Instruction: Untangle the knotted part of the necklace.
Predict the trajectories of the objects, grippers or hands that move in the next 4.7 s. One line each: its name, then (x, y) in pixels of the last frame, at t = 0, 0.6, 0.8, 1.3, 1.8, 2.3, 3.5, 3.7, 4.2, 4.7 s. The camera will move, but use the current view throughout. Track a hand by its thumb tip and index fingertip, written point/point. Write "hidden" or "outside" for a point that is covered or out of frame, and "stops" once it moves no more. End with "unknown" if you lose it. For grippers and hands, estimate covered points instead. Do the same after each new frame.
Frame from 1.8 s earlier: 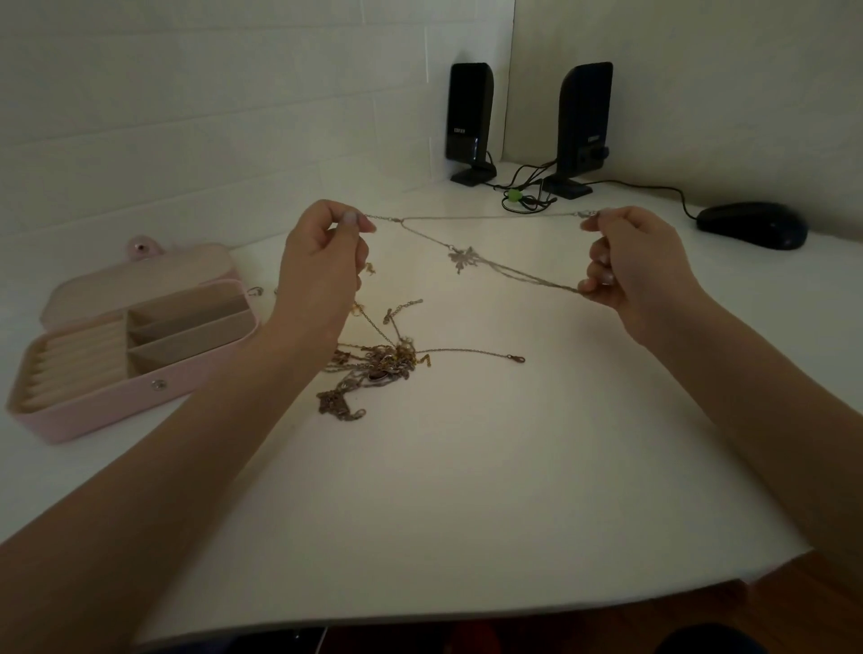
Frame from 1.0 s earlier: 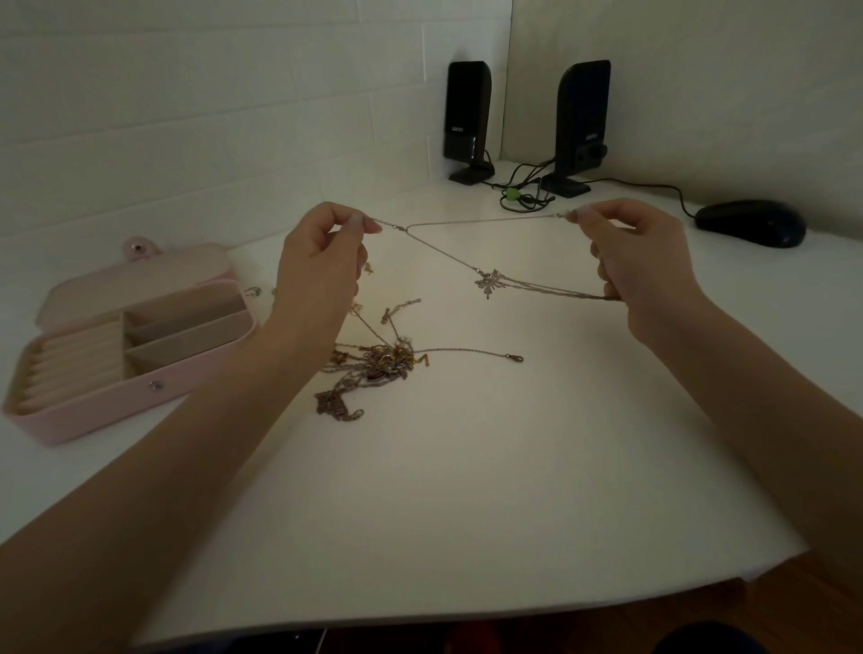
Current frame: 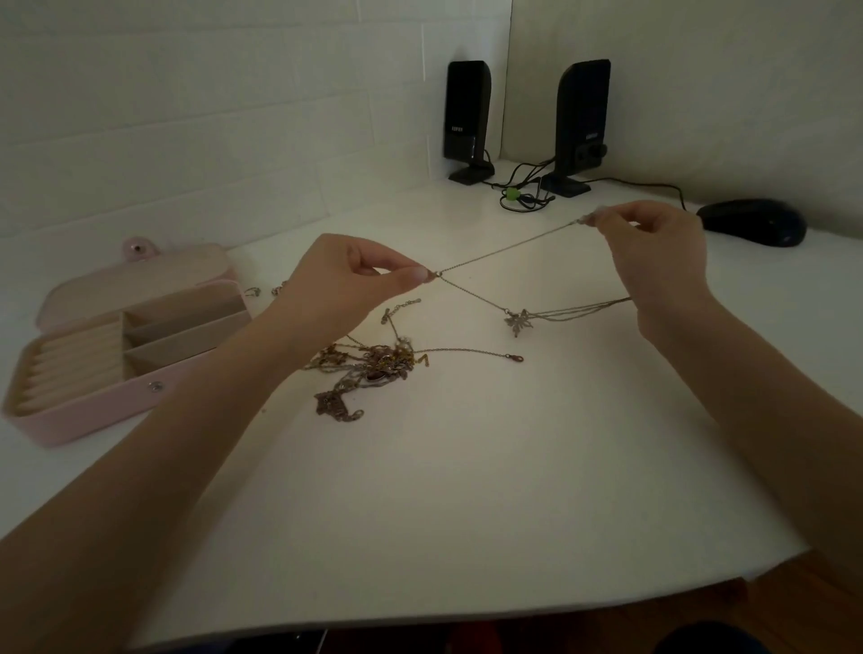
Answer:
silver necklace with snowflake pendant: (518, 320) (477, 324) (455, 293) (452, 300) (474, 317) (478, 321) (550, 308) (571, 320) (525, 301) (517, 297)
left hand: (431, 263)/(435, 268) (446, 274)/(458, 291) (451, 275)/(456, 290) (452, 277)/(449, 300) (458, 285)/(452, 304) (462, 286)/(460, 305) (506, 313)/(490, 253) (582, 310)/(565, 293) (515, 244)/(521, 255) (496, 241)/(494, 244)
right hand: (595, 203)/(586, 208) (454, 297)/(467, 300) (444, 313)/(455, 308) (444, 314)/(463, 308) (465, 277)/(476, 278) (471, 273)/(487, 277) (527, 203)/(512, 212) (532, 205)/(513, 214) (529, 219)/(546, 238) (515, 241)/(525, 255)

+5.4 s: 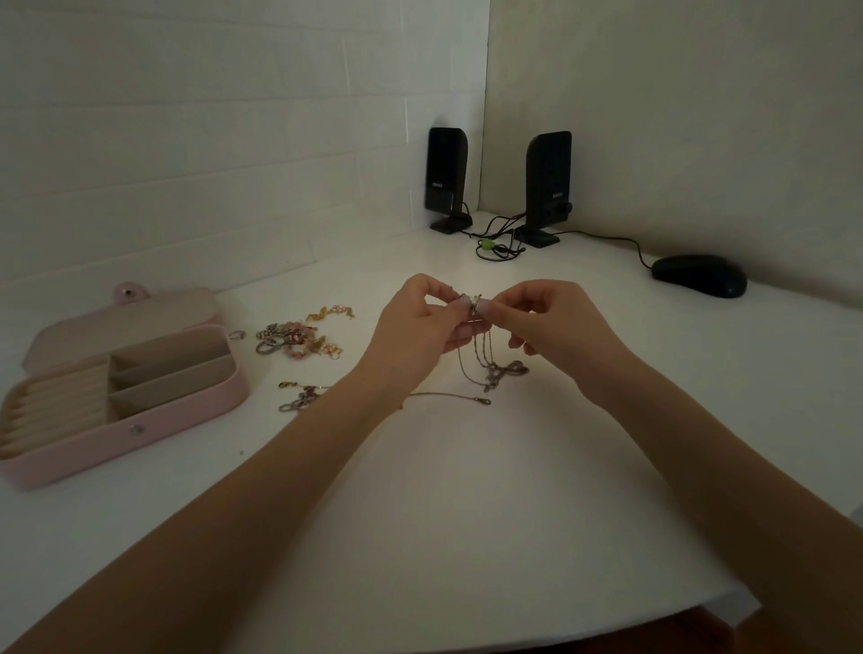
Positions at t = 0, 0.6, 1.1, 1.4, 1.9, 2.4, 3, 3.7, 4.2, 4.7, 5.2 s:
silver necklace with snowflake pendant: (484, 344) (508, 333) (505, 341) (502, 337) (486, 339) (492, 339) (496, 346) (525, 319) (591, 327) (542, 282) (533, 276)
left hand: (467, 297)/(459, 298) (487, 322)/(490, 301) (500, 312)/(498, 321) (500, 301)/(502, 307) (485, 298)/(496, 306) (488, 302)/(495, 321) (491, 311)/(492, 328) (500, 333)/(506, 343) (450, 338)/(471, 347) (522, 323)/(507, 286) (470, 328)/(486, 339)
right hand: (476, 299)/(483, 311) (506, 273)/(514, 268) (504, 278)/(495, 274) (500, 280)/(495, 271) (493, 290)/(486, 296) (501, 281)/(502, 302) (494, 292)/(497, 307) (551, 256)/(542, 260) (611, 251)/(609, 254) (494, 247)/(501, 255) (562, 247)/(560, 248)

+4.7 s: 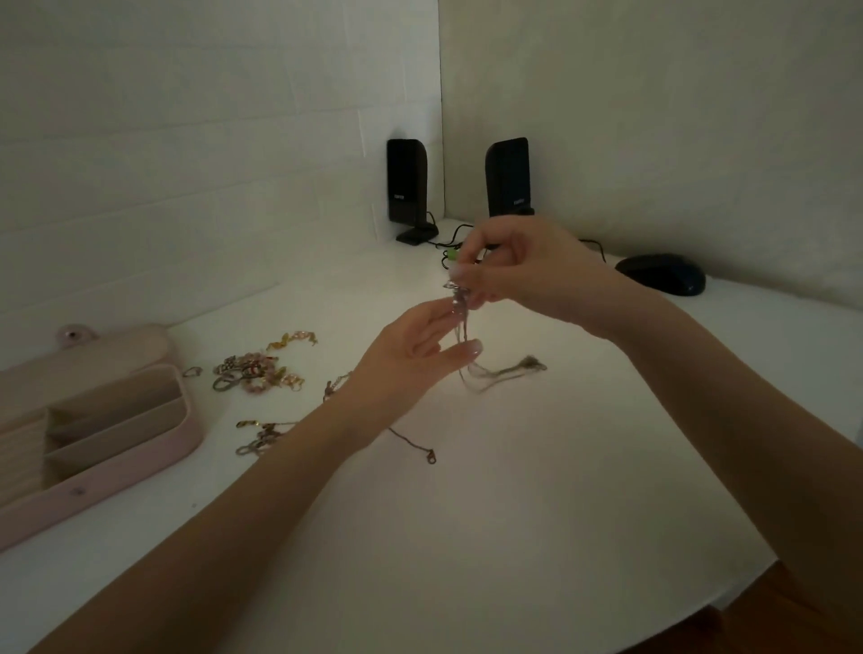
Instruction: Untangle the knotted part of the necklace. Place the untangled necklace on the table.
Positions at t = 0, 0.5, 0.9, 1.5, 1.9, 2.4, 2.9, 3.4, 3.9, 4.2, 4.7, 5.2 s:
silver necklace with snowflake pendant: (467, 337) (476, 309) (492, 325) (485, 322) (456, 329) stops
thin gold necklace: hidden hidden hidden hidden hidden hidden hidden (319, 352) (344, 345) (349, 358) (340, 372) (337, 372)
tangled bunch of silver chains: (267, 438) (267, 438) (267, 438) (267, 438) (267, 438) (313, 416) (262, 443) (253, 461) (246, 461) (261, 439) (264, 428) (265, 432)
left hand: (482, 344)/(467, 305) (433, 349)/(449, 360) (437, 347)/(428, 365) (474, 389)/(455, 347) (412, 343)/(413, 301) (331, 402)/(331, 402) (306, 353)/(304, 369) (317, 363)/(300, 396) (295, 361)/(299, 377) (292, 358)/(285, 386) (284, 356)/(292, 365) (206, 345)/(237, 352)
right hand: (446, 271)/(455, 277) (522, 259)/(520, 261) (536, 282)/(539, 287) (519, 292)/(533, 283) (508, 273)/(511, 254) (329, 414)/(332, 395) (297, 380)/(308, 380) (336, 312)/(337, 335) (403, 259)/(402, 291) (399, 266)/(371, 270) (361, 310)/(327, 273) (369, 319)/(333, 279)

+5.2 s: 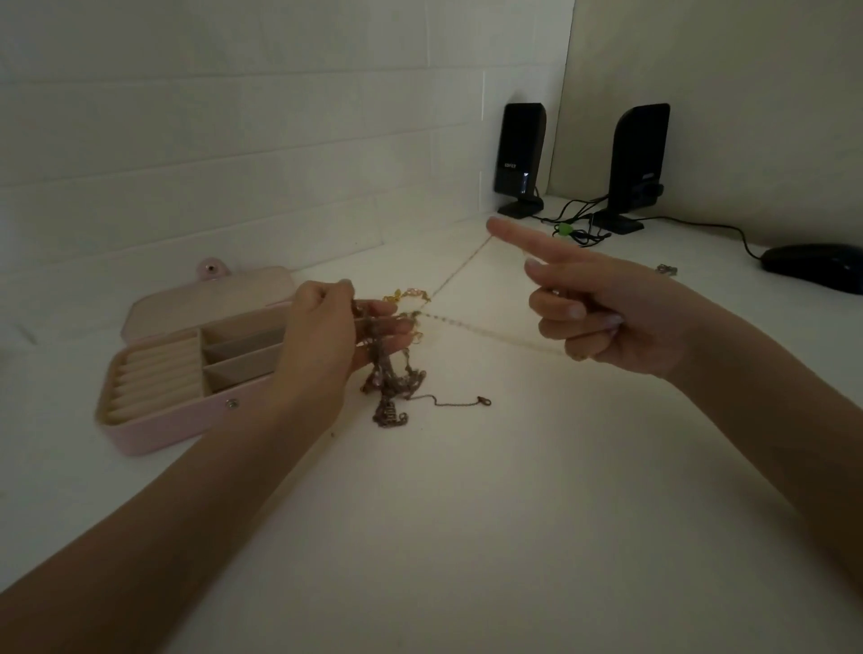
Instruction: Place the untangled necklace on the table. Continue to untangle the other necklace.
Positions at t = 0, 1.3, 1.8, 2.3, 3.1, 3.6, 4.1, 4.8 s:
thin gold necklace: (472, 325) (501, 279) (558, 247) (577, 313) (681, 313) (662, 314) (673, 308) (673, 308)
tangled bunch of silver chains: (388, 378) (366, 389) (366, 389) (366, 389) (366, 389) (366, 389) (401, 386) (401, 383)
left hand: (345, 283)/(366, 296) (488, 330)/(509, 368) (435, 315)/(448, 356) (598, 297)/(567, 261) (635, 341)/(647, 347) (695, 385)/(672, 322) (407, 372)/(443, 363) (391, 347)/(398, 324)
right hand: (526, 268)/(485, 225) (522, 230)/(514, 234) (603, 198)/(602, 203) (588, 218)/(557, 204) (715, 261)/(702, 262) (679, 278)/(696, 261) (458, 377)/(448, 355) (411, 329)/(403, 338)

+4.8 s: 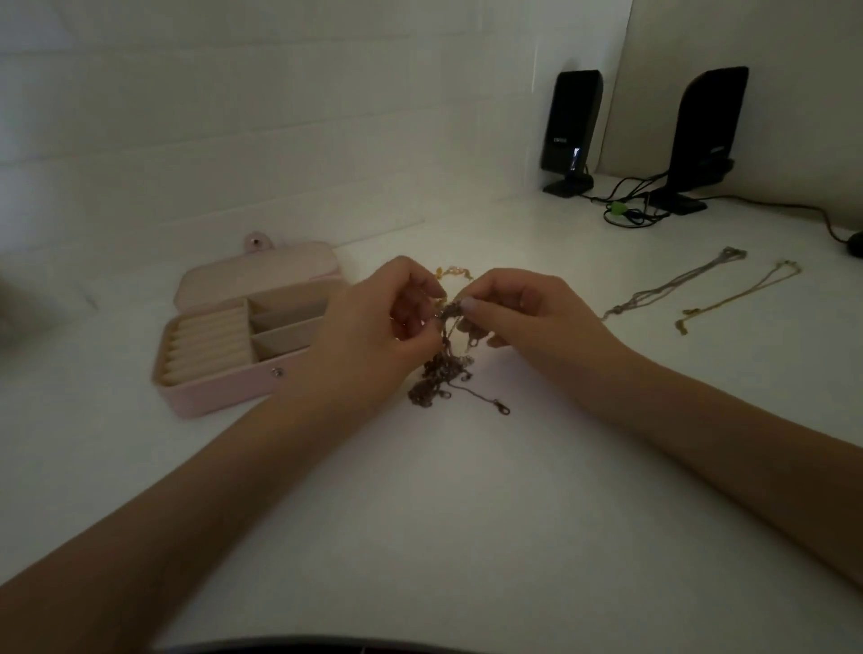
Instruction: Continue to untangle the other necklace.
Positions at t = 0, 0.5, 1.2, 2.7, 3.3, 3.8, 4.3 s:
tangled bunch of silver chains: (442, 361) (442, 359) (440, 371) (442, 381) (441, 379) (426, 382) (430, 389)
left hand: (436, 322)/(445, 297) (412, 281)/(438, 299) (437, 290)/(465, 269) (459, 299)/(451, 314) (421, 284)/(402, 313) (380, 240)/(402, 229) (422, 257)/(461, 230)
right hand: (458, 304)/(450, 312) (488, 270)/(502, 293) (488, 256)/(469, 273) (450, 305)/(459, 311) (541, 210)/(537, 228) (515, 255)/(523, 275) (410, 353)/(424, 348)

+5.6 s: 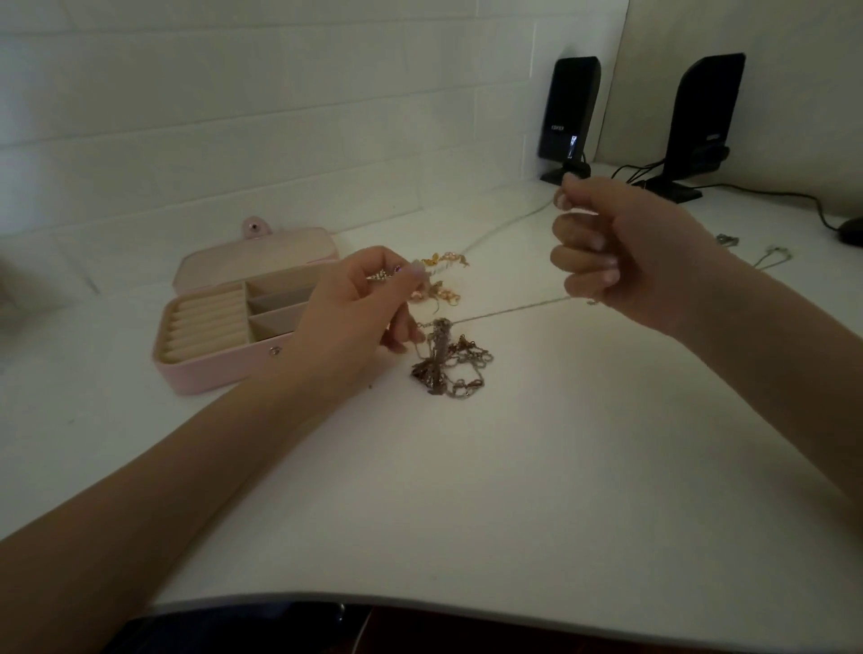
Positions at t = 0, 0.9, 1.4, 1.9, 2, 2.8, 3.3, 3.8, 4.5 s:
tangled bunch of silver chains: (444, 360) (453, 363) (456, 364) (456, 364) (455, 365) (439, 366) (401, 363) (389, 363) (392, 369)
left hand: (421, 265)/(420, 288) (416, 240)/(424, 266) (426, 248)/(415, 296) (442, 278)/(425, 311) (430, 265)/(431, 305) (464, 328)/(454, 344) (323, 170)/(353, 267) (302, 163)/(331, 256) (428, 290)/(474, 286)
right hand: (555, 187)/(570, 210) (494, 283)/(488, 275) (483, 260)/(475, 243) (504, 234)/(484, 224) (494, 250)/(462, 248) (486, 253)/(484, 269) (522, 189)/(582, 239) (547, 179)/(551, 228) (509, 234)/(486, 251)

